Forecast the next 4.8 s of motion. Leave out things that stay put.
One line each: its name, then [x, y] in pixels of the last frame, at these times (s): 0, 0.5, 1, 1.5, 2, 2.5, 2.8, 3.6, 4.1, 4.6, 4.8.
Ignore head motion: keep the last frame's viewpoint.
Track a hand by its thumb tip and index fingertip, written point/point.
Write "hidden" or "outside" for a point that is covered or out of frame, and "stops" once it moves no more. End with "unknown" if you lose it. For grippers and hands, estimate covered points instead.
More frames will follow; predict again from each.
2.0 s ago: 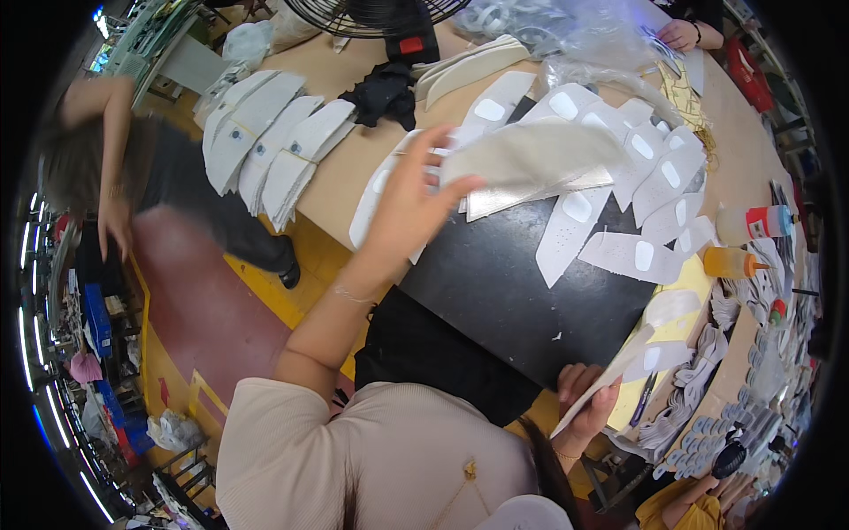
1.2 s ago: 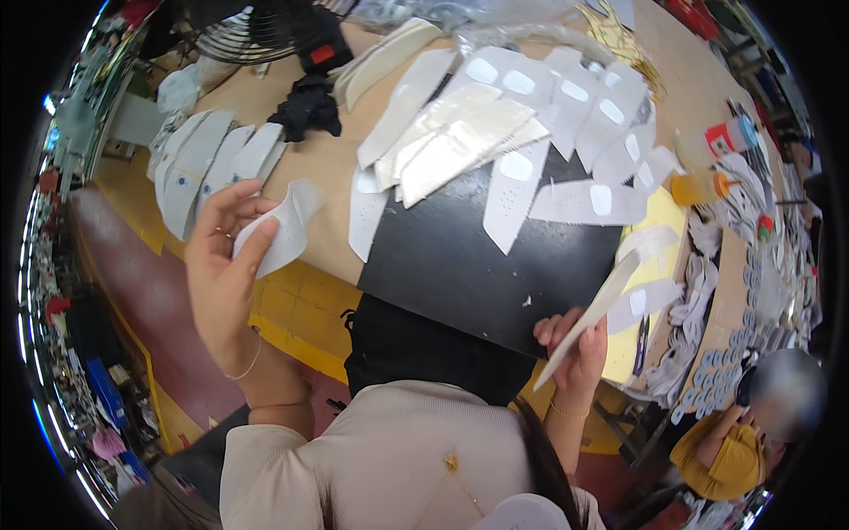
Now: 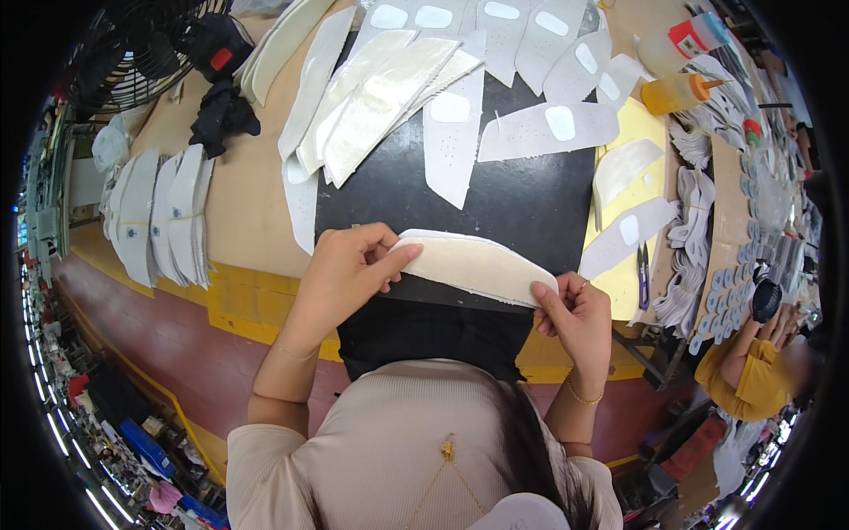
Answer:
cream curved backing piece: [475, 268] [477, 269] [476, 269] [474, 267] [473, 271] [473, 269] [478, 267] [504, 263] [495, 295] [658, 309] [620, 318]
pale fabric panel with white patch: [458, 235] [458, 235] [458, 235] [458, 235] [465, 245] [472, 256] [476, 262] [503, 257] [458, 277] [444, 130] [388, 103]
left hand: [415, 247]/[400, 259] [419, 245]/[397, 260] [419, 243]/[395, 259] [415, 246]/[393, 256] [453, 288]/[463, 231] [407, 286]/[380, 217] [427, 281]/[415, 232] [472, 313]/[463, 310] [437, 284]/[429, 281] [353, 167]/[359, 158] [296, 167]/[266, 153]
right hand: [536, 283]/[541, 300] [535, 287]/[545, 308] [531, 286]/[547, 307] [530, 285]/[545, 308] [447, 314]/[460, 250] [523, 328]/[563, 267] [477, 314]/[472, 291] [459, 317]/[489, 309] [499, 322]/[516, 321] [698, 392]/[700, 348] [675, 384]/[652, 357]

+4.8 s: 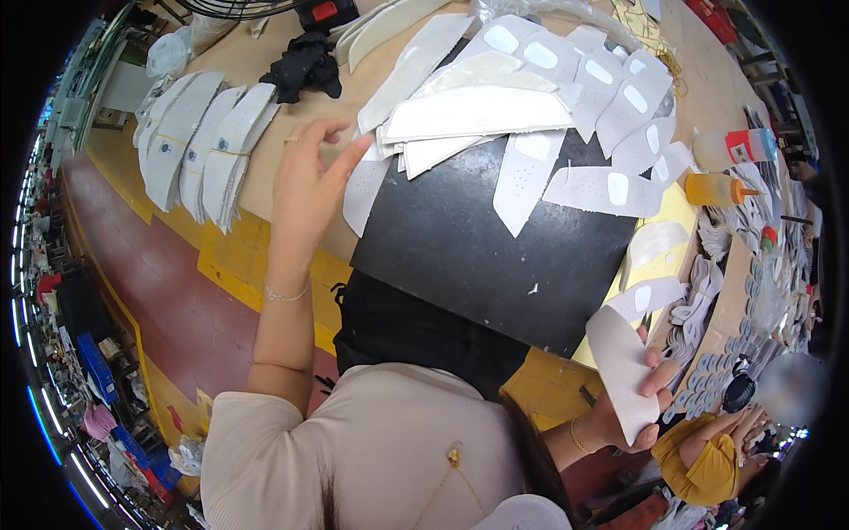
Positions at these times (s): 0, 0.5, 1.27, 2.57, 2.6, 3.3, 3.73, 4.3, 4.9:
cream curved backing piece: [621, 371] [620, 353] [632, 365] [505, 281] [505, 281] [505, 277] [505, 275] [502, 274] [510, 277]
pale fabric panel with white patch: [363, 185] [343, 175] [529, 331] [512, 253] [512, 253] [512, 253] [512, 253] hidden hidden
left hand: [368, 144]/[339, 120] [322, 198]/[303, 184] [480, 320]/[508, 281] [446, 265]/[442, 231] [446, 266]/[442, 232] [448, 261]/[444, 227] [447, 260]/[447, 229] [436, 258]/[437, 224] [467, 321]/[478, 250]
right hand: [655, 438]/[640, 410] [635, 403]/[675, 366] [642, 372]/[672, 345] [568, 298]/[567, 309] [567, 298]/[565, 310] [568, 291]/[568, 304] [567, 291]/[567, 304] [569, 298]/[588, 295] [519, 332]/[554, 279]

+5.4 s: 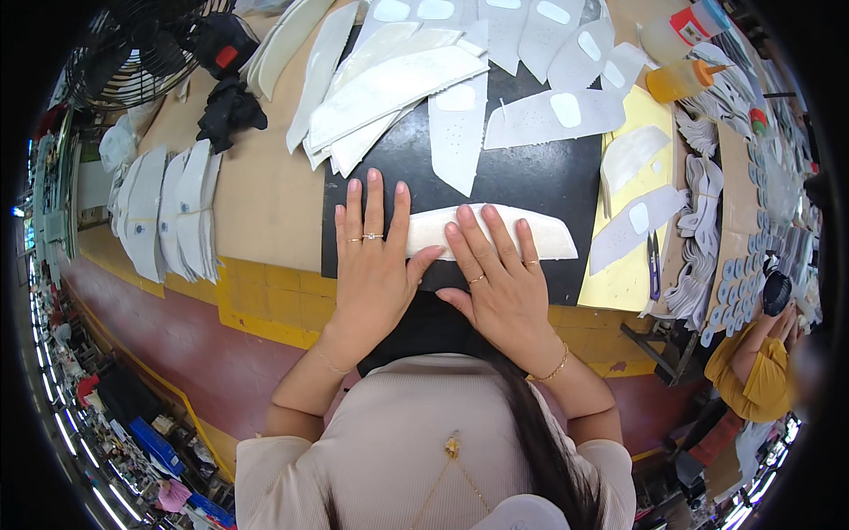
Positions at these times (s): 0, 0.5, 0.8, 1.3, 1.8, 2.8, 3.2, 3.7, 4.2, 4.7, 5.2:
cream curved backing piece: [486, 233] [479, 234] [487, 235] [485, 245] [503, 231] [524, 269] [668, 290] [619, 297] [577, 302] [576, 313] [589, 327]
glossy white fabric panel: [318, 73] [318, 73] [318, 73] [318, 73] [318, 73] [318, 73] [318, 73] [292, 62] [377, 64] [390, 73] [390, 73]
pale fabric panel with white patch: hidden hidden hidden [490, 241] [496, 228] [474, 253] [367, 79] [354, 84] hidden hidden hidden
pale fabric panel with white patch: hidden hidden hidden hidden hidden hidden hidden hidden [289, 62] [337, 55] [260, 50]
left hand: [433, 246]/[403, 189] [440, 275]/[423, 211] [429, 266]/[400, 197] [423, 267]/[409, 240] [448, 272]/[449, 274] [440, 252]/[447, 229] [308, 113]/[293, 99] [256, 101]/[239, 82] [294, 100]/[295, 87] [338, 86]/[312, 78] [261, 42]/[253, 17]
right hand: [443, 294]/[450, 227] [442, 300]/[451, 223] [485, 302]/[541, 223] [489, 307]/[516, 247] [447, 299]/[474, 289] [554, 303]/[561, 291] [718, 349]/[707, 328] [669, 353]/[662, 323] [626, 351]/[626, 342] [624, 370]/[616, 353] [630, 357]/[624, 302]

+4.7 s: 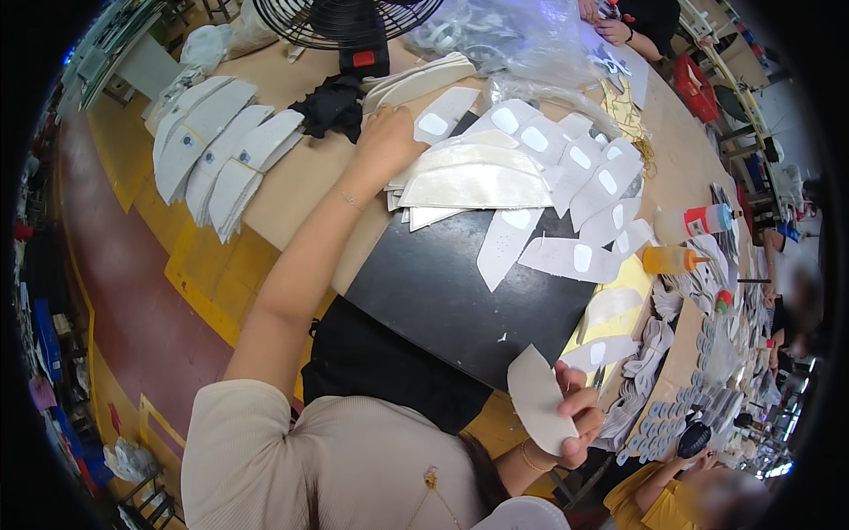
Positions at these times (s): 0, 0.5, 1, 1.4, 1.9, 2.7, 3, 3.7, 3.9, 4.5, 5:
cream curved backing piece: [541, 400] [552, 410] [562, 417] [550, 406] [516, 386] [512, 383] stops
pale fabric panel with white patch: [438, 121] [415, 86] [547, 251] [443, 309] stops
pale fabric panel with white patch: [605, 184] [605, 184] [605, 184] [605, 184] [605, 184] [617, 157] [656, 199] [697, 260] [628, 266] [603, 283] [603, 283]
pale fabric panel with white patch: [507, 238] [507, 238] [507, 238] [507, 238] [507, 238] [507, 238] [507, 238] [507, 238] [507, 238] [509, 228] [654, 288]
left hand: [423, 145]/[406, 125] [421, 80]/[424, 53] [525, 244]/[550, 184] [406, 298]/[417, 267] [555, 201]/[541, 179] [611, 152]/[604, 141] [669, 196]/[667, 181] [724, 253]/[722, 240] [613, 254]/[615, 232] [482, 263]/[492, 243] [676, 291]/[686, 277]
right hand: [569, 446]/[561, 437] [576, 438]/[582, 398] [580, 436]/[585, 409] [574, 417]/[568, 397] [539, 372]/[531, 356] [525, 363]/[519, 353] [528, 363]/[522, 352] [525, 363]/[519, 351] [526, 365]/[521, 353] [521, 364]/[516, 355] [517, 361]/[513, 351]

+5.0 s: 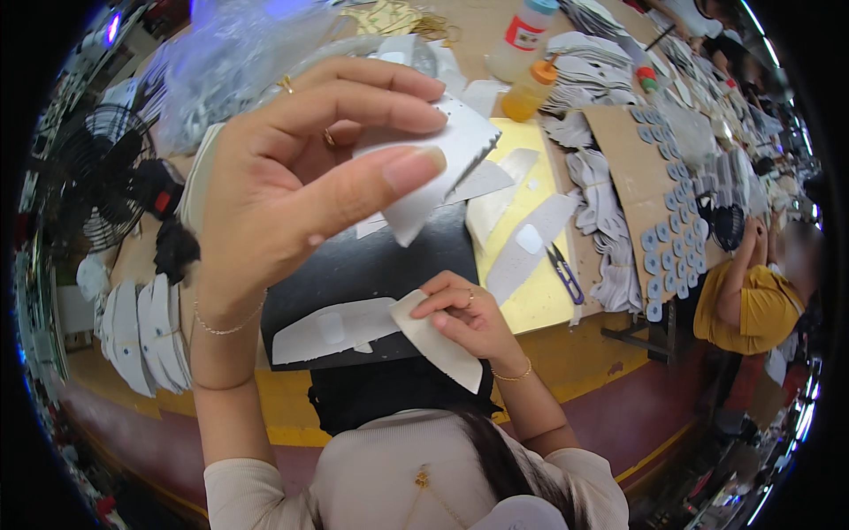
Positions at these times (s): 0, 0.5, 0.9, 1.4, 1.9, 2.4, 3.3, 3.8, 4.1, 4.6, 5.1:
cream curved backing piece: [436, 343] [435, 345] [433, 346] [433, 347] [433, 348] [433, 344] [434, 388] [382, 366] [358, 300] [365, 286] [364, 287]
pale fabric panel with white patch: [431, 166] [403, 202] [403, 202] [403, 202] hidden hidden hidden hidden hidden hidden hidden
pale fabric panel with white patch: [428, 118] [428, 118] [432, 111] [462, 74] [430, 198] stops
pale fabric panel with white patch: [395, 53] [395, 53] [395, 53] [395, 53] [395, 53] [400, 58] [364, 280] [343, 270] stops
left hand: [407, 160]/[425, 124] [362, 206]/[362, 174] [422, 141]/[401, 123] [476, 68]/[479, 50] [364, 180]/[356, 150] [388, 85]/[382, 79] [312, 297]/[316, 263] [344, 355]/[349, 340] [298, 309]/[295, 292] [312, 298]/[299, 270] [313, 299]/[299, 267]
right hand: [431, 320]/[417, 317] [424, 326]/[409, 320] [427, 324]/[412, 320] [425, 325]/[410, 320] [424, 326]/[410, 321] [425, 325]/[410, 320] [440, 377]/[425, 377] [392, 365]/[389, 337] [428, 290]/[437, 300] [428, 272]/[445, 287] [429, 274]/[446, 289]

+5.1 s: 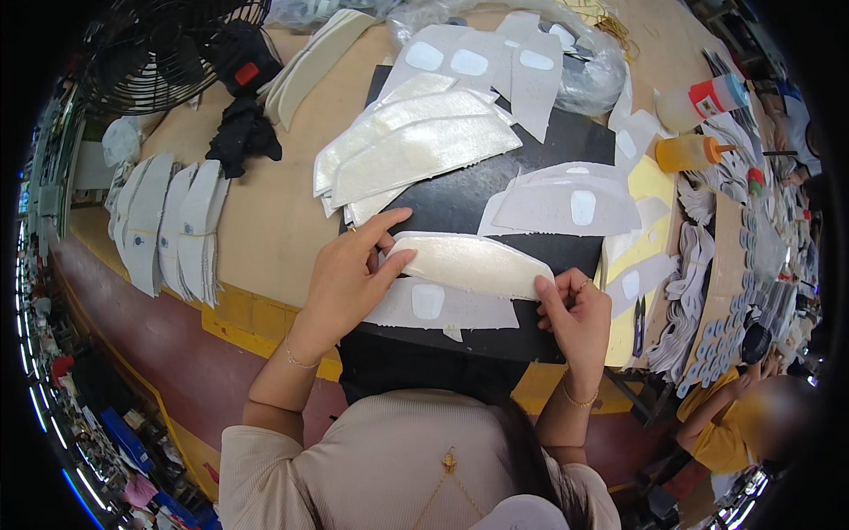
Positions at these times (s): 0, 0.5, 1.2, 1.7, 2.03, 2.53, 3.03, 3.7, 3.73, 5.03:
cream curved backing piece: [471, 265] [470, 265] [491, 266] [475, 263] [464, 261] [483, 278] [510, 276] [536, 345] [554, 344] [592, 351]
pale fabric panel with white patch: [460, 235] [460, 235] hidden hidden hidden [483, 273] [502, 268] [471, 301] [470, 293] [421, 147]
pale fabric panel with white patch: [423, 57] [423, 57] [423, 57] [423, 57] [423, 57] [423, 57] [423, 57] [423, 57] [423, 57] [479, 20]
left hand: [409, 257]/[404, 213] [408, 256]/[406, 212] [442, 289]/[459, 236] [431, 307]/[420, 235] [415, 270]/[404, 223] [408, 282]/[417, 267] [430, 326]/[448, 302] [428, 301]/[438, 282] [415, 287]/[425, 267] outside
right hand: [539, 278]/[545, 298] [538, 277]/[544, 296] [517, 284]/[549, 242] [498, 336]/[533, 269] [497, 306]/[502, 283] [449, 319]/[454, 313] [446, 323]/[447, 318] [550, 378]/[551, 373] [583, 386]/[578, 376] [617, 400]/[628, 363]

